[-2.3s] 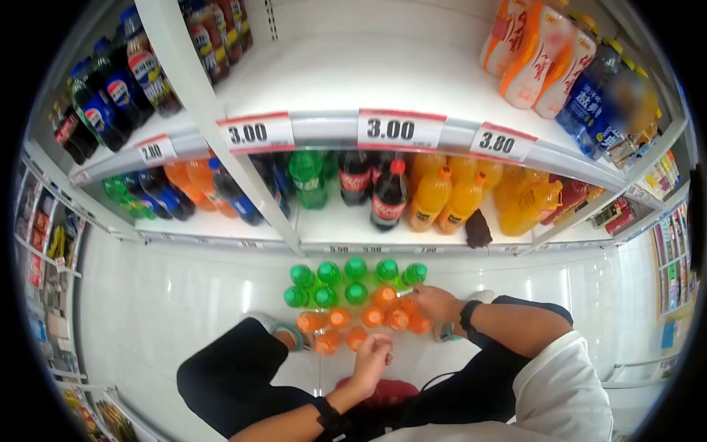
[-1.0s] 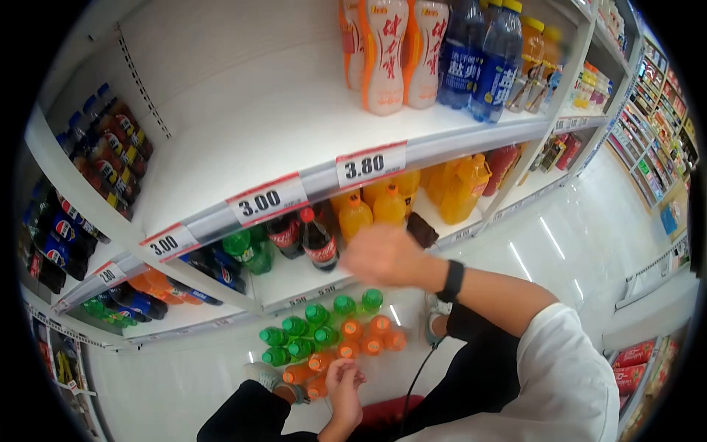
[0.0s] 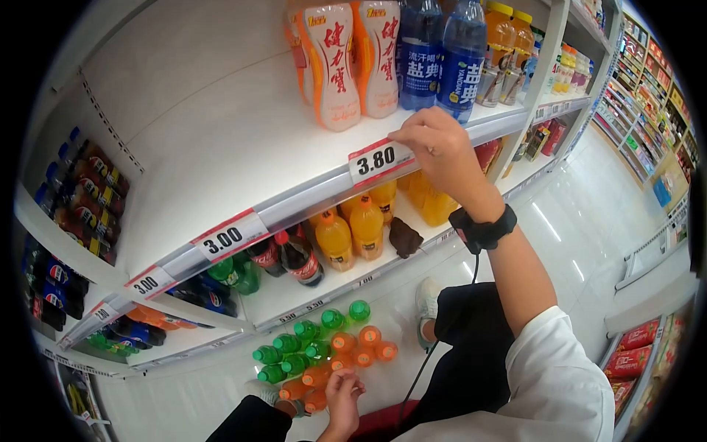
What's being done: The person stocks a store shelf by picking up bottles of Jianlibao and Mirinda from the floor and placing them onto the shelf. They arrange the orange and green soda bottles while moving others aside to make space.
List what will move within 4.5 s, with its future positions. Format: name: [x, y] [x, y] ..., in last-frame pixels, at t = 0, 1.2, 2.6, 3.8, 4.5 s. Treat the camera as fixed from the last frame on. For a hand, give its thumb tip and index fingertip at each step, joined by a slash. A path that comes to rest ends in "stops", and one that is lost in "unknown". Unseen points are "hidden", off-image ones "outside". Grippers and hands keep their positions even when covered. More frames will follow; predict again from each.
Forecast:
3.00 price tag: [230, 236] [230, 236] [264, 220] hidden hidden
left hand: [351, 373]/[351, 371] [268, 346]/[264, 336] [143, 275]/[139, 270] [199, 309]/[183, 294] [252, 347]/[240, 331]
right hand: [413, 138]/[399, 136] [303, 187]/[291, 178] [293, 200]/[275, 200] [370, 343]/[360, 338] [361, 329]/[352, 323]

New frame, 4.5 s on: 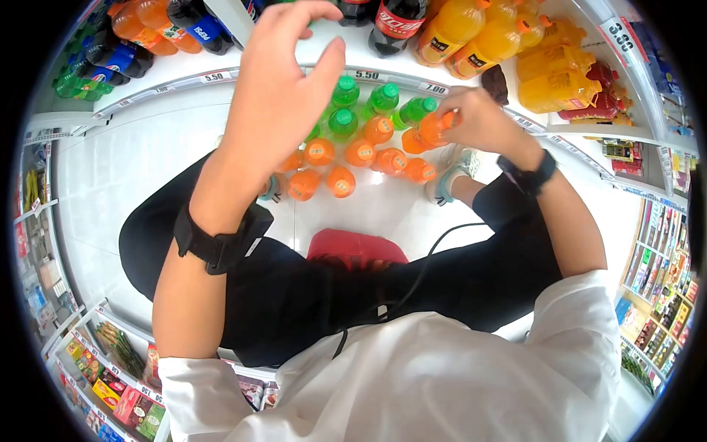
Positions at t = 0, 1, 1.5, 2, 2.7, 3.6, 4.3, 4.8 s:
orange Mirinda bottle: [431, 131] [512, 47] outside hidden hidden hidden hidden hidden
left hand: [335, 39]/[337, 4] [537, 133]/[505, 60] outside unknown

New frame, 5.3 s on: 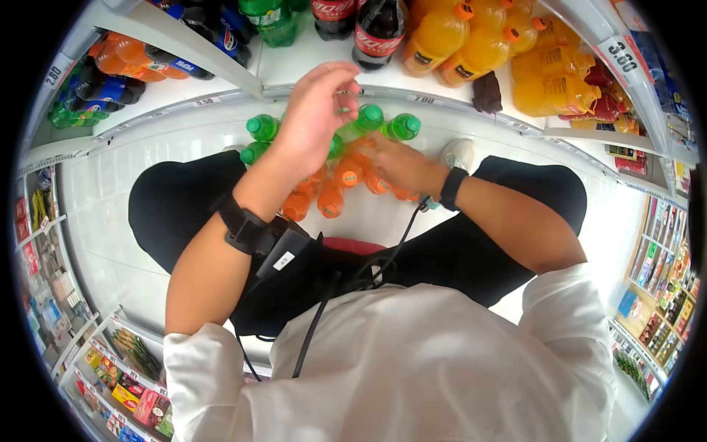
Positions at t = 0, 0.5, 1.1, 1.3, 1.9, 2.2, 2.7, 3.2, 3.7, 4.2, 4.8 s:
orange Mirinda bottle: [360, 151] [370, 155] [415, 87] [396, 86] [366, 78] [361, 79] [368, 84] [395, 137] hidden hidden hidden
orange Mirinda bottle: [378, 182] [378, 182] [378, 182] [378, 182] [373, 174] [371, 174] [375, 172] [483, 207] hidden hidden hidden
left hand: [351, 69]/[358, 68] [351, 73]/[357, 74] [413, 131]/[405, 71] [418, 128]/[399, 79] [395, 97]/[369, 77] [393, 99]/[367, 78] [396, 112]/[367, 87] [444, 295]/[436, 116] unknown
right hand: [378, 162]/[360, 150] [381, 148]/[373, 148] [452, 40]/[455, 24] outside/[451, 1] [385, 195]/[380, 185] [382, 190]/[373, 185] [382, 187]/[380, 185] [520, 224]/[509, 199] unknown

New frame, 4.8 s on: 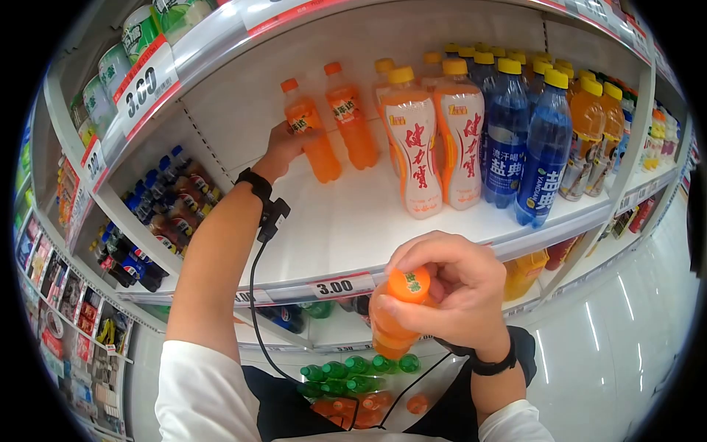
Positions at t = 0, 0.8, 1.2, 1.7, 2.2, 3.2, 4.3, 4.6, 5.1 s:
orange Mirinda bottle: [399, 314] [395, 319] [390, 317] [293, 169] [311, 156] [340, 143] [350, 129] [354, 149] [354, 149]
left hand: [320, 128]/[315, 118] [328, 161]/[322, 146] [400, 367]/[401, 289] [308, 174]/[291, 145] [333, 147]/[310, 128] [359, 149]/[345, 139] [355, 140]/[341, 134] [319, 338]/[318, 317] [319, 325]/[321, 318]
right hand: [392, 301]/[400, 264] [386, 299]/[413, 272] [412, 272]/[459, 235] [408, 233]/[420, 207] [396, 234]/[402, 217] [391, 241]/[393, 237] [394, 241]/[394, 238] [371, 295]/[379, 298] [361, 381]/[367, 375]

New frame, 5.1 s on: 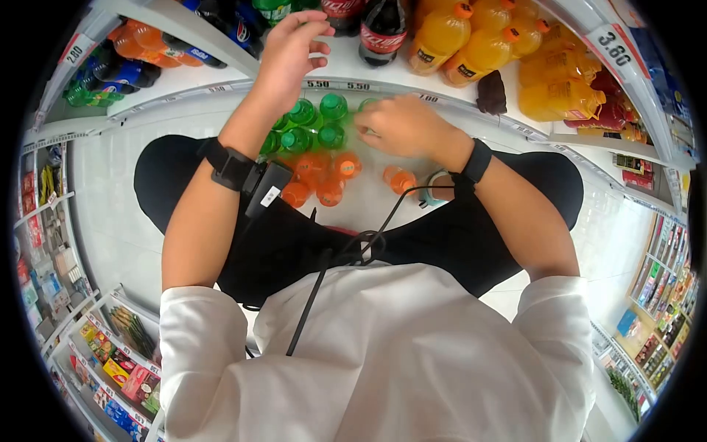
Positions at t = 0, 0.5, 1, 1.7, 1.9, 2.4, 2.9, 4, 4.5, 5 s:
orange Mirinda bottle: [346, 167] [340, 161] [358, 147] [418, 61] [433, 80] hidden hidden hidden hidden hidden
left hand: [324, 24]/[326, 17] [340, 39]/[345, 36] [345, 51]/[352, 50] [420, 122]/[415, 71] [419, 131]/[396, 67] [406, 119]/[399, 23] [434, 124]/[443, 70] [435, 124]/[445, 73] [438, 127]/[452, 83] [442, 127]/[455, 90]
right hand: [364, 136]/[374, 127] [352, 180]/[341, 171] [368, 146]/[359, 139] [449, 27]/outside [394, 127]/[433, 43] unknown

